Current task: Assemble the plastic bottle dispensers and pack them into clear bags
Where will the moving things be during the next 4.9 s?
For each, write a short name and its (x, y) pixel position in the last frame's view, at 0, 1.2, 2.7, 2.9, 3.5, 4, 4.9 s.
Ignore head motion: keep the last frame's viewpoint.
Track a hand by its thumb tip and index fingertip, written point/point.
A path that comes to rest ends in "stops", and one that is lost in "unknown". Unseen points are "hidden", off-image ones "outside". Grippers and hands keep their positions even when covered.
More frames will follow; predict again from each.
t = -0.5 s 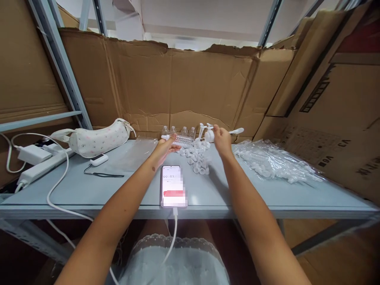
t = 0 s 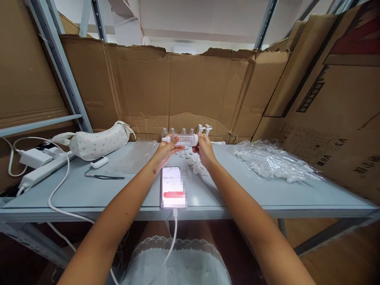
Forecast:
clear graduated bottle with white nozzle: (183, 139) (177, 137) (177, 143) (176, 143) (171, 138) (176, 141) (186, 138)
white plunger with screw cap: (207, 142) (200, 140) (198, 145) (196, 145) (192, 137) (191, 141) (200, 141)
left hand: (179, 136)/(178, 135) (174, 133)/(175, 131) (183, 140)/(179, 140) (183, 139)/(178, 140) (167, 130)/(165, 136) (172, 131)/(172, 137) (133, 174)/(141, 164)
right hand: (198, 130)/(198, 139) (192, 134)/(190, 137) (195, 132)/(190, 143) (193, 131)/(188, 143) (200, 131)/(196, 136) (193, 137)/(196, 138) (197, 132)/(202, 140)

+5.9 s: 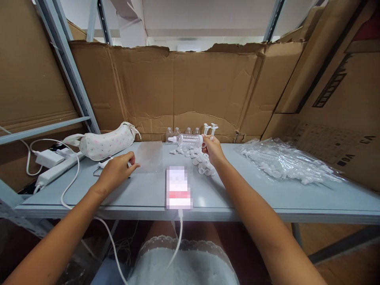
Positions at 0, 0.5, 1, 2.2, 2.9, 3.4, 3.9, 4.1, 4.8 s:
clear graduated bottle with white nozzle: (188, 140) (188, 141) (195, 131) (188, 148) (166, 162) (160, 178) (152, 198) (161, 188) (177, 172)
white plunger with screw cap: (202, 141) (202, 141) (210, 136) (202, 141) (179, 146) (172, 157) (164, 173) (167, 164) (178, 149)
clear plastic bag: (146, 158) (146, 158) (118, 137) (139, 183) (137, 183) (140, 190) (141, 192) (158, 180) (176, 164)
left hand: (138, 165)/(134, 165) (137, 162)/(141, 162) (98, 131)/(96, 133) (176, 139)/(173, 139) (172, 134)/(169, 137) (169, 130)/(167, 135) (167, 127)/(166, 132) (160, 121)/(159, 127) (174, 93)/(169, 85)
right hand: (200, 134)/(205, 140) (200, 134)/(205, 140) (209, 129)/(211, 137) (196, 136)/(200, 140) (181, 146)/(186, 143) (178, 148)/(180, 153) (178, 148)/(174, 160) (186, 138)/(183, 137) (183, 170)/(164, 161)

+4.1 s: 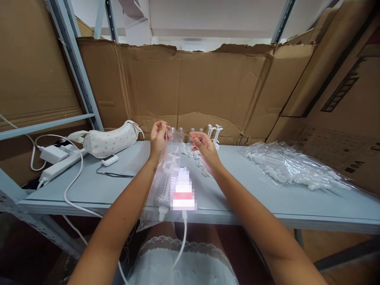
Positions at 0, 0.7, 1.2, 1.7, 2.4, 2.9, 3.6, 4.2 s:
clear graduated bottle with white nozzle: (166, 188) (185, 173) (214, 161) (220, 159) (224, 146) (227, 145) (217, 146) (203, 160)
white plunger with screw cap: (172, 164) (186, 149) (197, 149) (201, 146) (213, 127) (215, 125) (207, 128) (192, 147)
clear plastic bag: (163, 180) (186, 165) (207, 152) (209, 148) (215, 130) (216, 128) (209, 135) (193, 153)
left hand: (166, 120)/(165, 126) (185, 91)/(181, 83) (163, 100)/(161, 91) (166, 120)/(164, 110) (199, 166)/(203, 158) (218, 181)/(219, 173) (202, 161)/(206, 163) (167, 130)/(166, 130)
right hand: (193, 139)/(189, 137) (190, 171)/(169, 161) (217, 153)/(200, 157) (217, 147)/(205, 157) (231, 135)/(209, 142) (227, 132)/(210, 140) (216, 134)/(211, 140) (198, 157)/(199, 153)

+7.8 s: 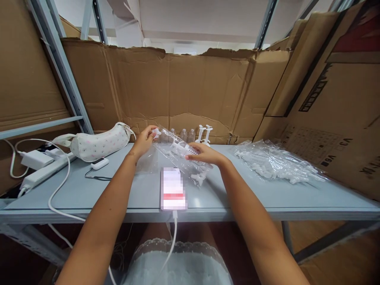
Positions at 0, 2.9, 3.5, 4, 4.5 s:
clear graduated bottle with white nozzle: (193, 159) (206, 143) (190, 159) stops
white plunger with screw cap: (179, 148) (199, 125) (178, 148) stops
clear plastic bag: (181, 154) (194, 129) (179, 155) stops
small white nozzle tip: hidden hidden (152, 129) (156, 136) (157, 136)
left hand: (157, 133)/(159, 130) (192, 160)/(193, 162) (153, 131)/(152, 129) (154, 136)/(156, 134) (155, 134)/(157, 136)
right hand: (185, 158)/(186, 154) (199, 135)/(199, 131) (184, 156)/(185, 153) stops

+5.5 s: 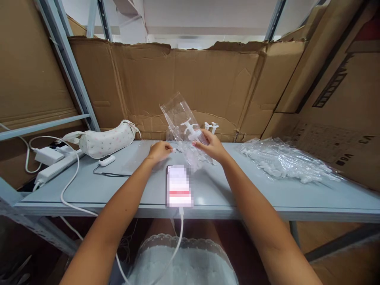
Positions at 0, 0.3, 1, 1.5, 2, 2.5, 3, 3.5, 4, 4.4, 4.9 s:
clear graduated bottle with white nozzle: (199, 146) (200, 145) (199, 146) (202, 145) (198, 149) (200, 157) (203, 173) (200, 182) (198, 179) (196, 179) (195, 177)
white plunger with screw cap: (191, 129) (192, 127) (197, 128) (202, 129) (200, 131) (199, 139) (200, 154) (194, 162) (192, 161) stops
clear plastic bag: (186, 131) (187, 130) (193, 131) (197, 134) (196, 134) (193, 144) (195, 164) (193, 175) (190, 173) stops
left hand: (172, 151)/(173, 152) (178, 155)/(180, 155) (190, 157)/(191, 150) (191, 153)/(191, 154) (191, 153)/(189, 154) (190, 145)/(190, 148) (192, 153)/(193, 150) (177, 144)/(178, 139) (173, 143)/(175, 139) (170, 141)/(174, 142) (176, 144)/(177, 142)
right hand: (192, 143)/(192, 134) (191, 141)/(194, 132) (193, 136)/(195, 134) (200, 130)/(200, 130) (199, 132)/(197, 132) (195, 135)/(196, 136) (199, 132)/(196, 133) (193, 138)/(189, 141) (197, 138)/(193, 137) (199, 139)/(195, 139) (195, 144)/(193, 141)

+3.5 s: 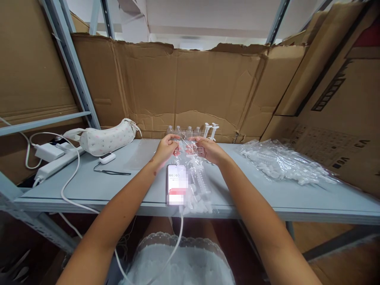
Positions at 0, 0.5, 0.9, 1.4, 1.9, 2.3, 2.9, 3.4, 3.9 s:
clear graduated bottle with white nozzle: (199, 181) (198, 178) (197, 178) (195, 177) (196, 177) (197, 177) (201, 178) (191, 161) (191, 161)
white plunger with screw cap: (194, 162) (192, 161) (191, 161) (190, 159) (192, 159) (192, 160) (193, 161) (184, 147) (183, 146)
clear plastic bag: (193, 174) (190, 172) (191, 173) (190, 173) (192, 173) (192, 172) (192, 172) (182, 153) (182, 151)
left hand: (178, 144)/(180, 139) (174, 142)/(176, 138) (171, 140)/(175, 142) (177, 143)/(178, 142) (180, 139)/(183, 141) (182, 148)/(187, 145) (185, 148)/(187, 142) (173, 135)/(172, 130) (170, 131)/(172, 129)
right hand: (194, 138)/(190, 140) (198, 138)/(194, 137) (200, 139)/(196, 139) (196, 144)/(194, 141) (196, 143)/(193, 138) (196, 141)/(193, 137) (193, 141)/(197, 145) (186, 153)/(184, 148) (187, 153)/(186, 144)

